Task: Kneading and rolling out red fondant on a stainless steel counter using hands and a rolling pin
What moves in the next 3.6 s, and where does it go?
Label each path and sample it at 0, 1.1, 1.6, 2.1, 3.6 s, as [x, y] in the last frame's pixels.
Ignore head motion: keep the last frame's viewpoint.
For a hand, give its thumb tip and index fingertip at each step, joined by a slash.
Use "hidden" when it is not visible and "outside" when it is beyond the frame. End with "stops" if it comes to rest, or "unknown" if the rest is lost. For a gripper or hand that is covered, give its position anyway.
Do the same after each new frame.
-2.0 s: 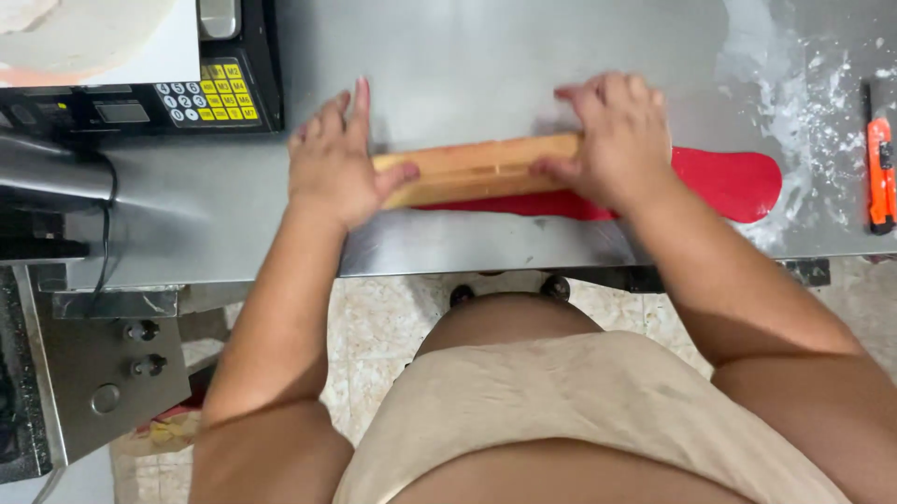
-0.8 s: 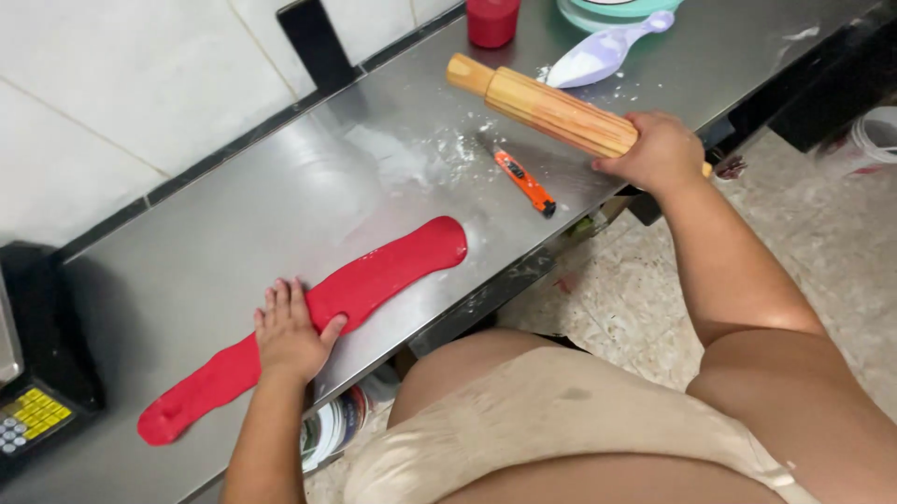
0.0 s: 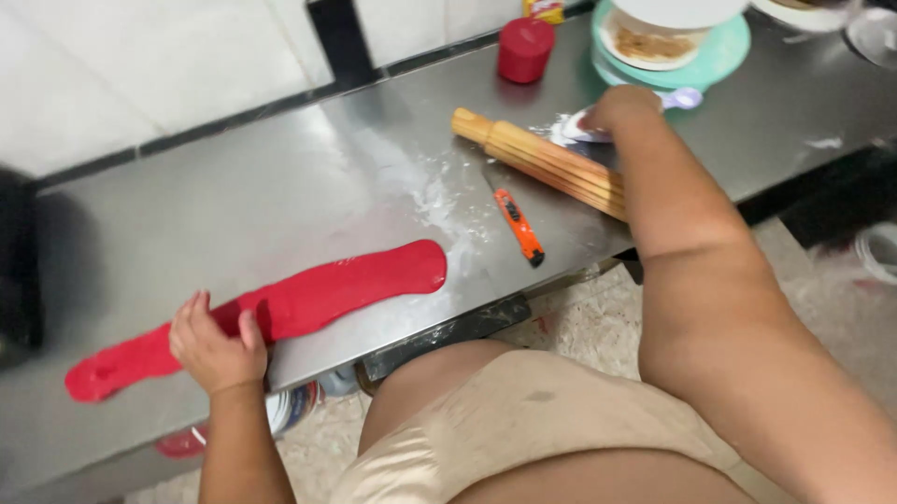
red fondant strip: [273, 311] [273, 311] [273, 311] [273, 311] [311, 292]
left hand: [245, 313]/[204, 295] [117, 395]/[88, 384] [27, 430]/[13, 403] [45, 440]/[25, 405] [247, 338]/[232, 305]
right hand: [575, 124]/[608, 109] [412, 286]/[411, 253] [92, 457]/[89, 368] [339, 295]/[370, 251] [410, 264]/[437, 247]

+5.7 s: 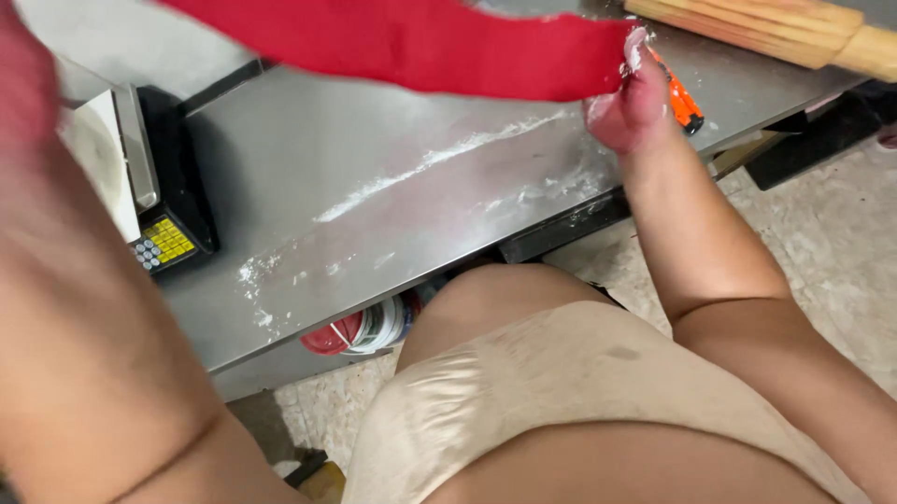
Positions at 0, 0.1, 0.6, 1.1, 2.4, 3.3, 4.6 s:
red fondant strip: [357, 35] [349, 116] [411, 189] [413, 203] [385, 200] [397, 199] [406, 192]
left hand: outside/[16, 5] [99, 95]/[104, 73] [278, 257]/[261, 246] [276, 271]/[250, 263] [254, 267]/[233, 251] [227, 281]/[217, 267] [313, 245]/[256, 238]
right hand: [634, 31]/[577, 28] [630, 48]/[620, 47] outside outside [491, 174]/[505, 124] [405, 209]/[410, 155] [534, 143]/[572, 87]

